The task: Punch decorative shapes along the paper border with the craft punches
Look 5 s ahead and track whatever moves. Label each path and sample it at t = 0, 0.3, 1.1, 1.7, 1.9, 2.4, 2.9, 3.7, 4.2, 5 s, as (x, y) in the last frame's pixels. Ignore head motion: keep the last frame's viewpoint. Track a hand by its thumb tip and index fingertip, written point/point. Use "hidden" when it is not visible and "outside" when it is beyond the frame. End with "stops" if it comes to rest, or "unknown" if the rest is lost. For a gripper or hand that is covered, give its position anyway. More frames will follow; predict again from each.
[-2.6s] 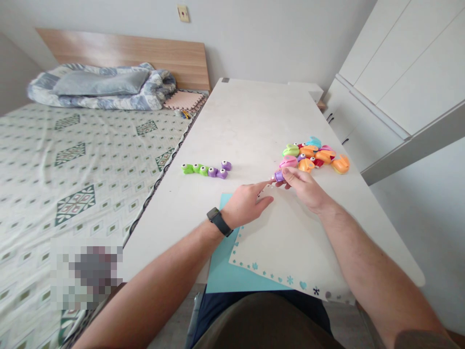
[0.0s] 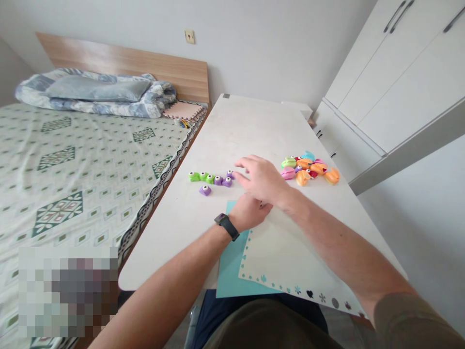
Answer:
small red craft punch: (324, 171) (321, 167) (327, 171) (305, 175) (290, 180) (283, 183) (282, 187) (281, 187) stops
white paper with punched border: (294, 256) (297, 252) (300, 248) (298, 248) (298, 247) (294, 242) stops
right hand: (235, 173)/(234, 167) (315, 167)/(314, 161) (319, 171)/(322, 167) (310, 171)/(303, 167) (288, 181)/(284, 173) (281, 190)/(280, 178) (281, 189)/(279, 185) (281, 190)/(278, 185) (278, 196)/(275, 188) (278, 198)/(275, 191)

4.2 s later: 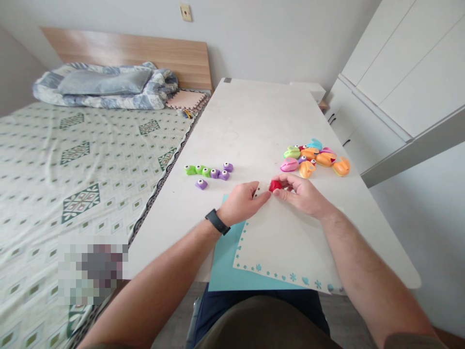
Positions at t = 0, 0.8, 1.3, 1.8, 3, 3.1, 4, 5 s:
left hand: (270, 193)/(259, 201) (272, 193)/(257, 201) (273, 194)/(260, 203) (273, 196)/(258, 203) (280, 200)/(271, 193) (280, 200)/(271, 193) (280, 199)/(270, 193) (276, 196)/(263, 201)
right hand: (275, 192)/(272, 182) (274, 194)/(271, 186) (274, 195)/(272, 188) (274, 196)/(273, 191) (276, 198)/(271, 193) (276, 198)/(272, 193) (277, 197)/(271, 193) (277, 195)/(273, 188)

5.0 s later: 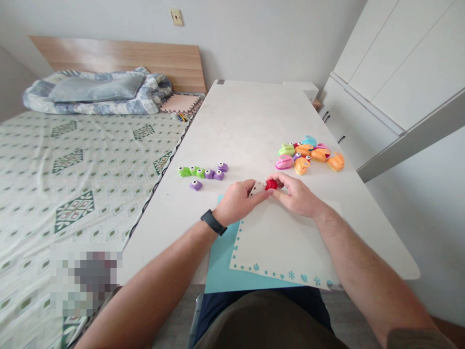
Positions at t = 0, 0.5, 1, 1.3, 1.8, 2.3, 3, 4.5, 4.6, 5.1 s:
small red craft punch: (271, 184) (271, 186) (269, 187) (269, 187) (266, 187) (265, 187) (265, 187) (279, 174) stops
left hand: (270, 193)/(257, 198) (267, 191)/(264, 194) (264, 191)/(266, 188) (264, 191)/(267, 184) (266, 193)/(267, 182) (264, 193)/(266, 184) (262, 193)/(265, 182) (263, 194)/(262, 198) stops
right hand: (271, 191)/(267, 185) (269, 196)/(264, 187) (266, 196)/(261, 181) (266, 196)/(261, 181) (271, 192)/(269, 187) (272, 194)/(269, 188) (270, 195)/(267, 186) (286, 165)/(278, 174) stops

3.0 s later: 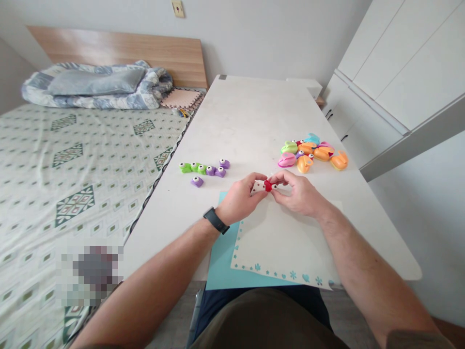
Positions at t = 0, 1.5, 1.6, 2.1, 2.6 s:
small red craft punch: (268, 185) (282, 172) (283, 171) (285, 171) (288, 171)
left hand: (265, 191)/(268, 180) (266, 192)/(264, 195) (266, 192)/(264, 195) (266, 192)/(265, 195) (268, 198)/(267, 201)
right hand: (273, 193)/(270, 183) (290, 163)/(281, 172) (291, 162)/(282, 172) (291, 162)/(285, 171) (294, 161)/(286, 169)

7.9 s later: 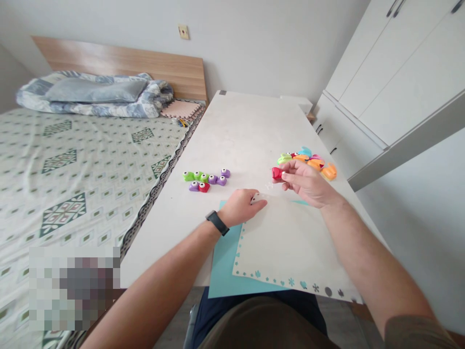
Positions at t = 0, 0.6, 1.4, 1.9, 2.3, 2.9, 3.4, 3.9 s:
small red craft punch: (277, 174) (273, 184) (274, 187) (273, 188) (273, 188) (273, 188) (272, 192) (272, 192)
white paper with punched border: (289, 245) (287, 235) stops
right hand: (283, 176)/(283, 169) (272, 193)/(270, 185) (275, 194)/(270, 185) (274, 194)/(269, 186) (274, 195)/(268, 185) (274, 194)/(270, 185) (273, 199)/(268, 189) (272, 200)/(268, 192)

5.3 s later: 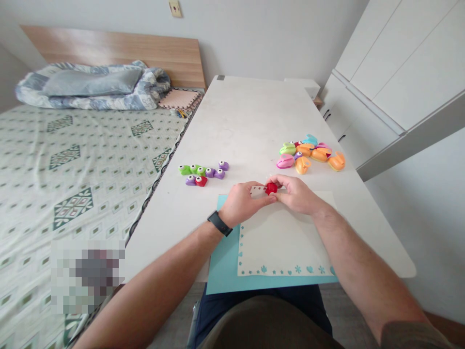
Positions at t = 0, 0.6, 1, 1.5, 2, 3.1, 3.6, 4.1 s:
left hand: (277, 197)/(269, 191) (275, 196)/(266, 189) (272, 194)/(264, 194) (266, 193)/(260, 200) stops
right hand: (272, 196)/(268, 190) (271, 195)/(267, 189) (272, 191)/(267, 183) (272, 189)/(267, 182) (272, 188)/(267, 183) (272, 186)/(268, 183) (272, 188)/(267, 183) (273, 189)/(267, 184)

